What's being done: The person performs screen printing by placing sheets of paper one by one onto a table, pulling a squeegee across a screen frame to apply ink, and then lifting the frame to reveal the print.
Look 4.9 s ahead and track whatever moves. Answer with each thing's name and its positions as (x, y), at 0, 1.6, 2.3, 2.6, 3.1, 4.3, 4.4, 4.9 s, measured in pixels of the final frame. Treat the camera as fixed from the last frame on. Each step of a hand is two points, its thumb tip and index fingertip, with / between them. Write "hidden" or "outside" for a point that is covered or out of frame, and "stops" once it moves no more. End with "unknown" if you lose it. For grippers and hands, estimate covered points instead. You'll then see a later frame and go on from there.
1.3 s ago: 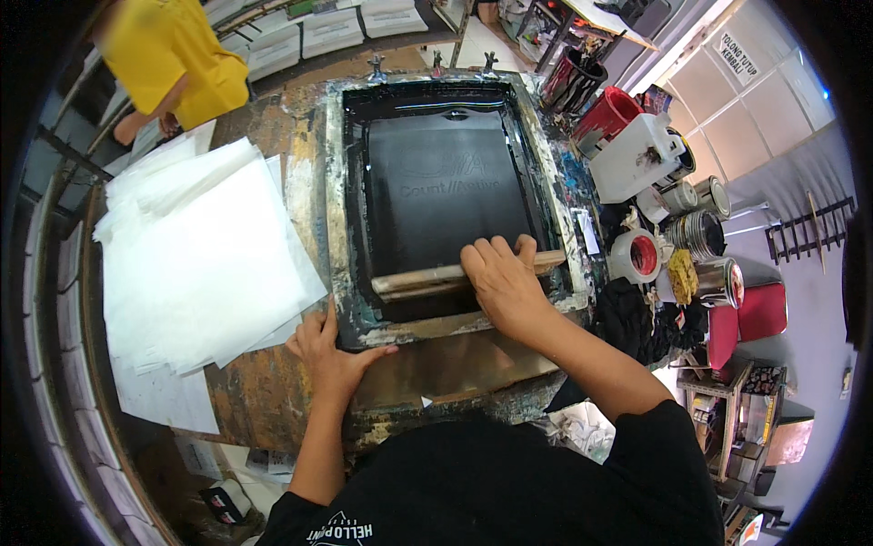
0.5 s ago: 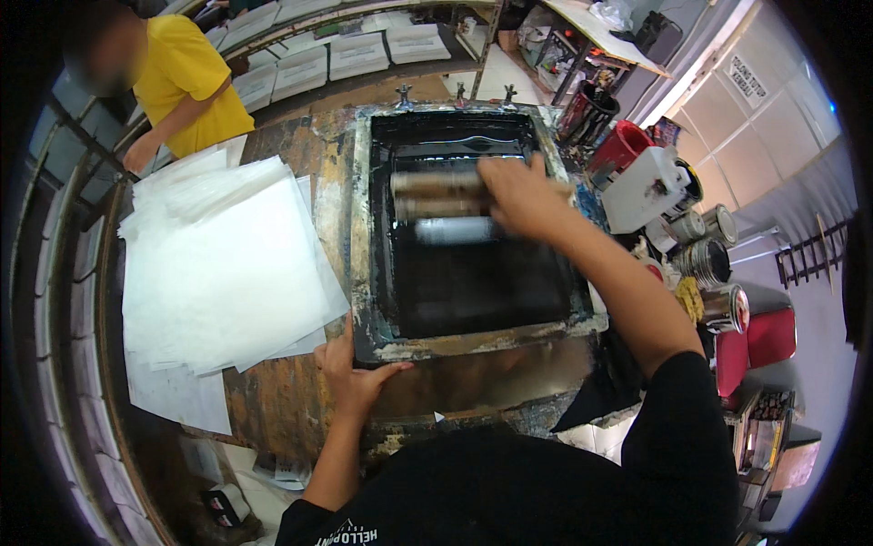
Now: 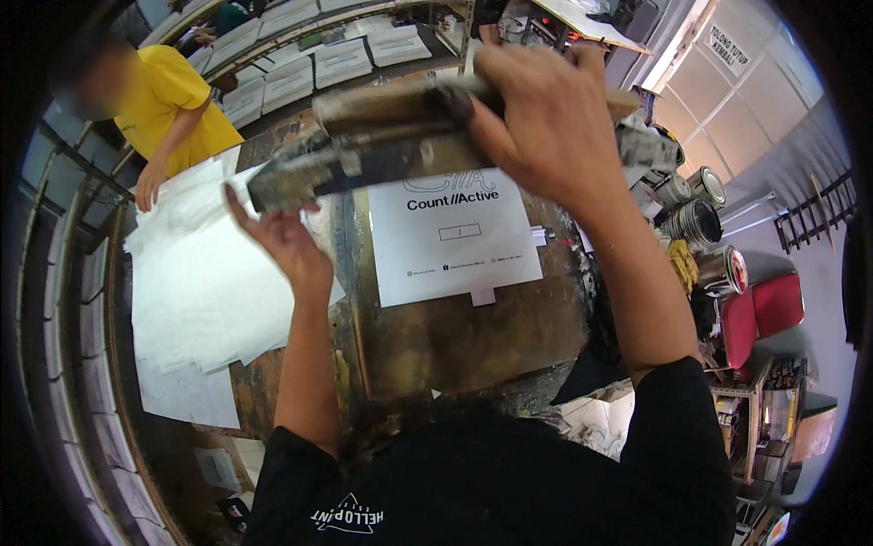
wooden squeegee: (471, 106) (469, 54) (463, 44) (461, 41) (465, 189) (473, 271) (476, 285) (478, 160)
wooden screen printing frame: (457, 143) (438, 97) (462, 86) (466, 89) (451, 209) (451, 209) (451, 209) (453, 167)
white paper sheet: hidden (316, 247) (447, 222) (452, 219) hidden hidden hidden (456, 268)
left hand: (294, 214)/(279, 183) (414, 332)/(376, 270) (532, 335)/(519, 267) (520, 300)/(494, 231) (404, 341)/(342, 297) (402, 348)/(354, 304) (400, 346)/(354, 303) (323, 252)/(267, 220)
right hand: (465, 106)/(488, 75) (453, 49)/(479, 17) outside/(485, 46) (418, 16)/(487, 51) (480, 205)/(465, 173) (483, 273)/(471, 261) (485, 283)/(476, 269) (458, 182)/(486, 141)

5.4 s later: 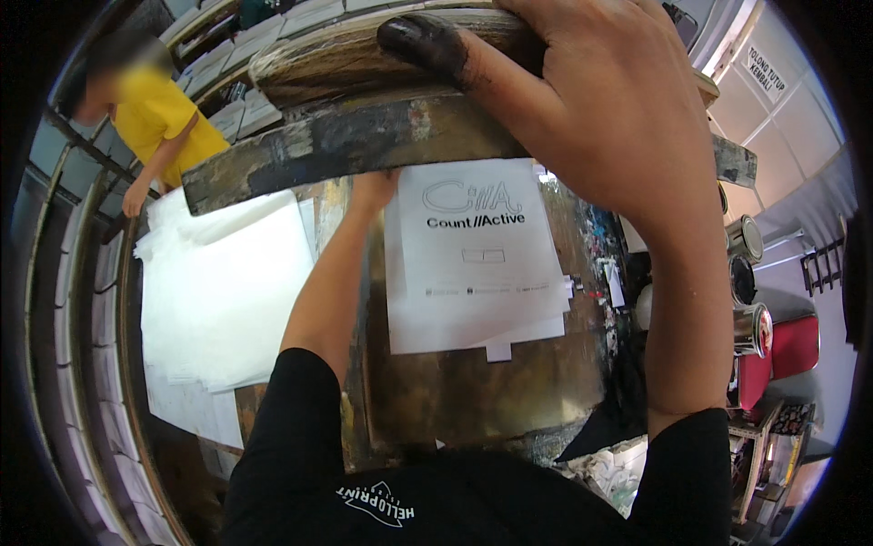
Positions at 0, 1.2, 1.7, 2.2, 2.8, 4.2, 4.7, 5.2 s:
wooden squeegee: (471, 57) (511, 110) (489, 95) (472, 84) (487, 131) (493, 285) (487, 306) (469, 157)
wooden screen printing frame: (464, 126) (456, 136) (440, 142) (446, 131) (456, 164) (475, 247) (469, 257) (469, 257)
white paper sheet: (476, 257) (173, 353) (173, 353) (173, 353) (173, 353) hidden hidden hidden
white paper sheet: hidden (289, 287) (254, 286) (244, 289) (316, 293) hidden hidden hidden
left hand: (400, 162)/(394, 147) (328, 313)/(313, 319) (288, 294)/(287, 303) (284, 298)/(292, 323) (438, 365)/(400, 305) (404, 378)/(357, 323) (416, 392)/(361, 339) (412, 404)/(357, 349)
right hand: (415, 49)/(538, 59) (508, 127)/(538, 80) (503, 99)/(525, 47) (435, 59)/(542, 93) (434, 109)/(516, 120) (513, 290)/(500, 256) (507, 305)/(491, 292) (485, 165)/(469, 143)

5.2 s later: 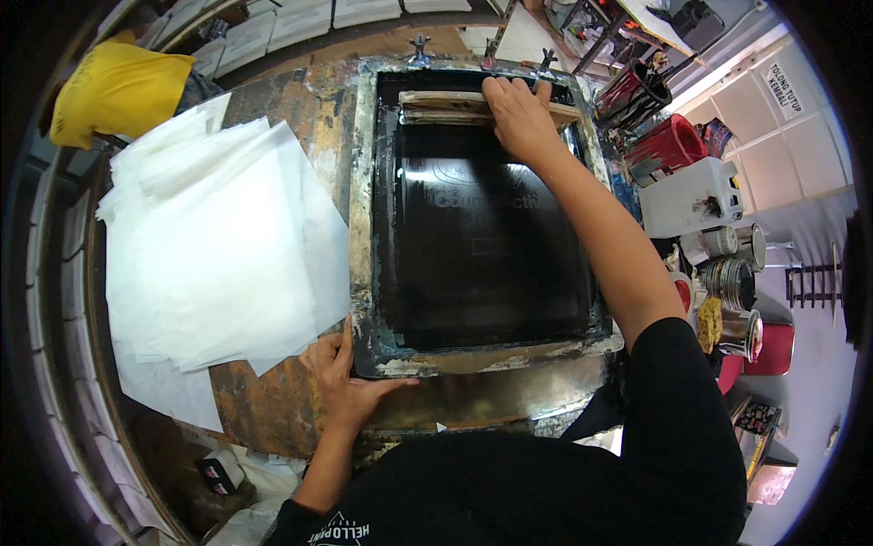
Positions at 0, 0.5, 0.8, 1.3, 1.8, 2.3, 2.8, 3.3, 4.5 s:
wooden squeegee: (487, 108) (527, 291) (604, 227) (676, 3) (648, 86) (653, 95) (625, 44) hidden (481, 89)
wooden screen printing frame: (484, 222) (484, 222) (525, 194) (564, 63) (521, 112) (525, 119) (539, 86) hidden (484, 220)
white paper sheet: hidden hidden (514, 353) (485, 218) (277, 266) (163, 301) (163, 301) (163, 301) hidden
white paper sheet: hidden hidden hidden hidden hidden (265, 332) (491, 251) (541, 242) hidden
left hand: (408, 380)/(346, 319) (416, 361)/(337, 302) (349, 355)/(222, 246) (421, 125)/(412, 119) (178, 285)/(179, 284) (397, 319)/(339, 260) (516, 349)/(492, 264) (550, 363)/(541, 281) (412, 388)/(343, 320)
right hand: (504, 119)/(490, 92) (549, 293)/(535, 273) (593, 243)/(643, 205) unknown

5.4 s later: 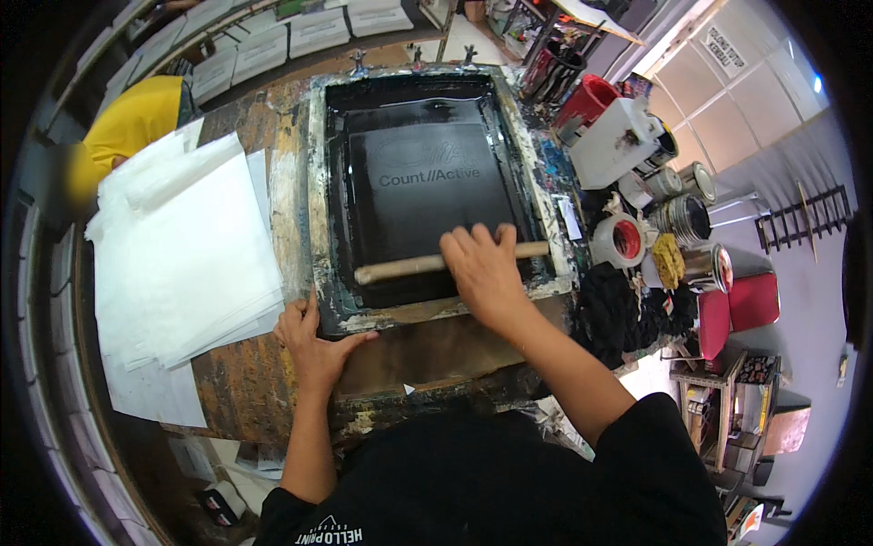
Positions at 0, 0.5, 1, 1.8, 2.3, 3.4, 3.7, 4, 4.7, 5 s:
wooden squeegee: (452, 262) (469, 254) outside (474, 19) (470, 41) (475, 100) (476, 115) (458, 231) (419, 115) (426, 134)
wooden screen printing frame: (430, 194) (440, 167) (418, 52) (418, 66) (415, 88) (445, 48) (441, 143) (432, 191) stops
white paper sheet: hidden hidden (429, 180) (161, 280) (130, 340) (130, 340) hidden hidden hidden hidden
white paper sheet: hidden hidden hidden hidden (269, 233) (428, 192) (447, 255) stops
left hand: (371, 338)/(317, 291) (353, 296)/(295, 253) (353, 129)/(346, 118) (122, 334)/(123, 342) (394, 319)/(358, 247) (519, 313)/(506, 237) (301, 227)/(248, 173) (368, 326)/(314, 278) (372, 358)/(308, 302) (371, 347)/(308, 292)
right hand: (460, 261)/(449, 249) (466, 269)/(459, 237) outside (469, 23)/outside (453, 28)/outside outside/(498, 22) (437, 126)/(475, 92) (472, 241)/(460, 208) (427, 117)/(416, 108) (441, 148)/(426, 117)

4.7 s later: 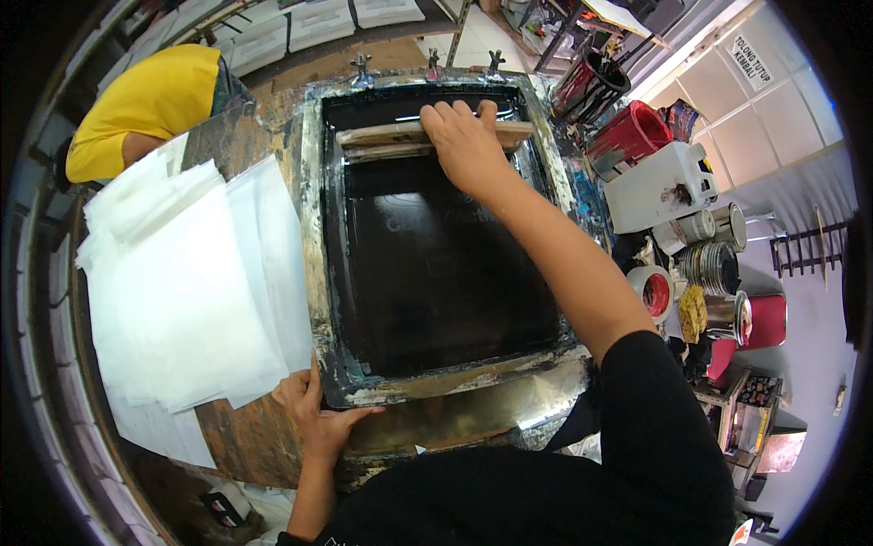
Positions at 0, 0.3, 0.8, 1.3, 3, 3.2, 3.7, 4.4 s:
wooden squeegee: (435, 138) (444, 168) (601, 102) outside hidden hidden (473, 233) (435, 144)
wooden screen printing frame: (439, 235) (439, 235) (485, 132) (530, 30) (518, 112) (519, 102) (441, 238) (441, 238)
white paper sheet: (474, 381) (474, 381) (474, 381) (452, 241) (75, 316) stops
white paper sheet: hidden hidden hidden hidden (485, 276) (522, 333) hidden hidden
left hand: (382, 411)/(312, 353) (381, 404)/(311, 347) (254, 218)/(225, 189) (357, 151)/(351, 143) (505, 389)/(496, 317) (494, 349)/(461, 283) (384, 393)/(313, 339) (386, 406)/(320, 352)
right hand: (444, 140)/(431, 129) (462, 185)/(445, 148) (573, 111)/(617, 87) unknown

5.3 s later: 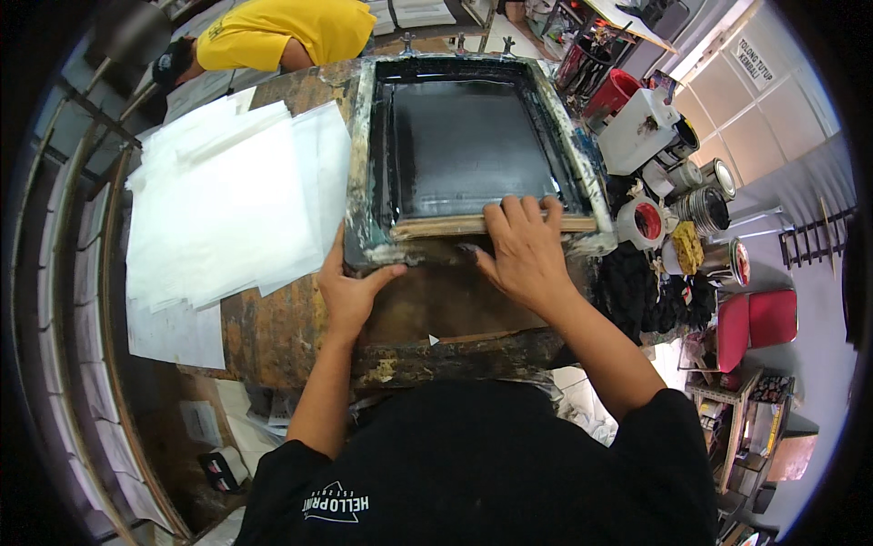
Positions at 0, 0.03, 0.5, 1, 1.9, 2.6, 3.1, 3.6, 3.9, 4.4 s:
wooden squeegee: (494, 227) (496, 222) hidden hidden (497, 17) (494, 135) (490, 186) (474, 170) (459, 95) (490, 205)
wooden screen printing frame: (471, 153) (469, 151) (439, 48) (424, 29) (478, 55) (437, 26) (468, 156) (462, 167) (462, 167) (471, 158)
white paper sheet: hidden hidden (461, 162) (417, 141) (230, 184) (230, 184) (230, 184) (230, 184) hidden hidden
white paper sheet: hidden hidden (348, 169) (348, 169) (432, 157) (489, 146) hidden hidden hidden hidden
left hand: (407, 264)/(350, 216) (402, 255)/(345, 209) (384, 94)/(378, 88) (318, 130)/(313, 147) (482, 273)/(461, 199) (528, 270)/(515, 194) (401, 274)/(354, 228) (403, 305)/(352, 247) (404, 310)/(351, 248) (405, 279)/(351, 225)
right hand: (482, 248)/(492, 218) (482, 238)/(495, 208) outside/(517, 15) outside outside/(525, 20) outside/(537, 12) (507, 191)/(493, 165) (488, 172)/(476, 159) (471, 102)/(459, 80) (506, 215)/(491, 189)

